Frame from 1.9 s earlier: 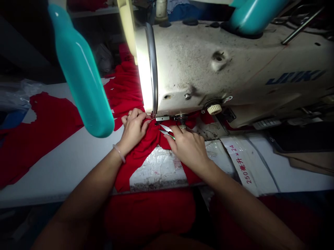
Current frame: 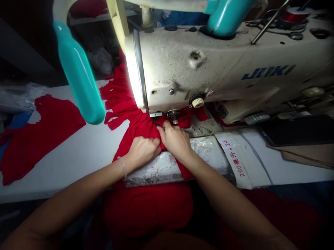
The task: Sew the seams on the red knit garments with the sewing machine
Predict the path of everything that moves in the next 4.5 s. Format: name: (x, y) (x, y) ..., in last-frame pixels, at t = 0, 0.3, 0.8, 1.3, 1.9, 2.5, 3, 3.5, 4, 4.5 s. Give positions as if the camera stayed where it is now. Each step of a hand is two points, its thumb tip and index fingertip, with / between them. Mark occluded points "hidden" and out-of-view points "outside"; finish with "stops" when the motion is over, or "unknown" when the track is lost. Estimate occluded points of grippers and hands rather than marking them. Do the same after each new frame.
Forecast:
red knit garment: (150, 133) (149, 133) (150, 133) (149, 132) (149, 133) (151, 136) (150, 139) stops
green-handled thread snips: (159, 126) hidden hidden hidden hidden (164, 130) (167, 133) (160, 132) (164, 132) (164, 129)
left hand: (158, 145)/(151, 146) (156, 146)/(150, 146) (157, 146)/(151, 146) (157, 147)/(151, 146) (157, 146)/(151, 145) (154, 148)/(148, 149) (148, 123)/(148, 118) (143, 113)/(145, 115) (149, 124)/(146, 127) (143, 113)/(143, 119)
right hand: (160, 128)/(165, 128) (159, 128)/(164, 128) (160, 129)/(165, 130) (159, 128)/(164, 129) (159, 128)/(163, 128) (162, 131)/(167, 128) (164, 135)/(169, 132) (158, 136)/(163, 132) (161, 134)/(168, 132) (163, 132)/(169, 132)

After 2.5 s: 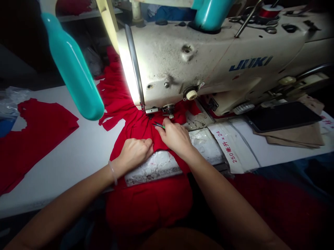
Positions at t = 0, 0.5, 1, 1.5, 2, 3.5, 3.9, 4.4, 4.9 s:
left hand: (152, 144)/(146, 146) (145, 120)/(144, 116) (139, 110)/(141, 113) (145, 121)/(142, 125) (139, 111)/(138, 116) (153, 136)/(149, 136) (153, 134)/(148, 137) (149, 136)/(144, 137) (148, 131)/(151, 123)

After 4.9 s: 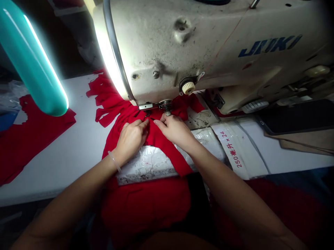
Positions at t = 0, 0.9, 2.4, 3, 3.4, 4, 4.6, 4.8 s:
red knit garment: (151, 133) (149, 135) (147, 134) (144, 132) stops
left hand: (145, 129)/(148, 120) (145, 133)/(147, 122) (141, 135)/(145, 123) (138, 112)/(140, 113) (137, 107)/(140, 109) (141, 116)/(140, 117) (137, 103)/(139, 105) (135, 106)/(136, 111)
right hand: (156, 120)/(158, 121) (152, 121)/(157, 119) (153, 121)/(157, 120) (156, 126)/(162, 122) (156, 126)/(164, 123) (155, 127)/(163, 127) (156, 127)/(162, 125) (156, 123)/(162, 121)

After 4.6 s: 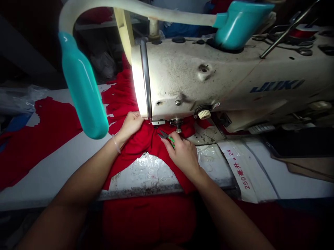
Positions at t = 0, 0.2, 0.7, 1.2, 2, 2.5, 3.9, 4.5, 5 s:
green-handled thread snips: (168, 138) (167, 135) (159, 129) (165, 134) (168, 137) (168, 137) (159, 130) (158, 130) (162, 130)
left hand: (146, 116)/(148, 118) (145, 118)/(145, 123) (148, 124)/(148, 125) (153, 133)/(151, 136) (149, 130)/(149, 127) (154, 132)/(150, 129) (149, 126)/(151, 127) (150, 128)/(152, 129) (148, 126)/(151, 126)
right hand: (164, 140)/(169, 138) (164, 136)/(169, 135) (161, 132)/(164, 130) (166, 137)/(171, 135) (164, 139)/(170, 136) (164, 139)/(170, 136) (162, 131)/(165, 130) (161, 131)/(165, 133) (170, 136)/(166, 129)

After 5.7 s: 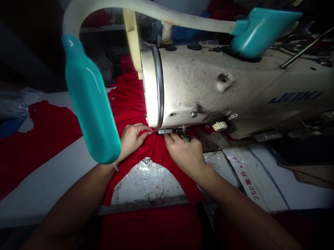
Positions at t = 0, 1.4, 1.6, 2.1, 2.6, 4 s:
red knit garment: (154, 149) (154, 150) (154, 149) (152, 148) (160, 155) (155, 153)
green-handled thread snips: hidden (179, 149) (178, 145) (169, 141) (180, 146) (152, 147)
left hand: (150, 131)/(153, 132) (148, 124)/(147, 129) unknown
right hand: (173, 138)/(166, 136) (175, 151)/(178, 145) (176, 149)/(176, 142) (170, 145)/(169, 139) (179, 151)/(178, 141) (163, 146)/(154, 141)

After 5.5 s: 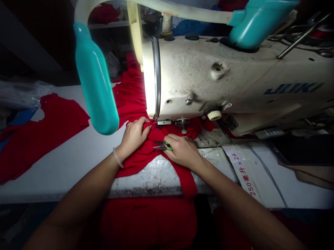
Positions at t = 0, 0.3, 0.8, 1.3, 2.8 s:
green-handled thread snips: (163, 146) (160, 144) (176, 137) (166, 132) (161, 129)
left hand: (148, 126)/(147, 127) (144, 117)/(146, 118) (154, 126)/(153, 126) (150, 120)/(150, 123) (151, 125)/(150, 126)
right hand: (166, 146)/(166, 146) (166, 144)/(163, 145) (174, 142)/(177, 136) (168, 136)/(174, 138) (164, 134)/(168, 136)

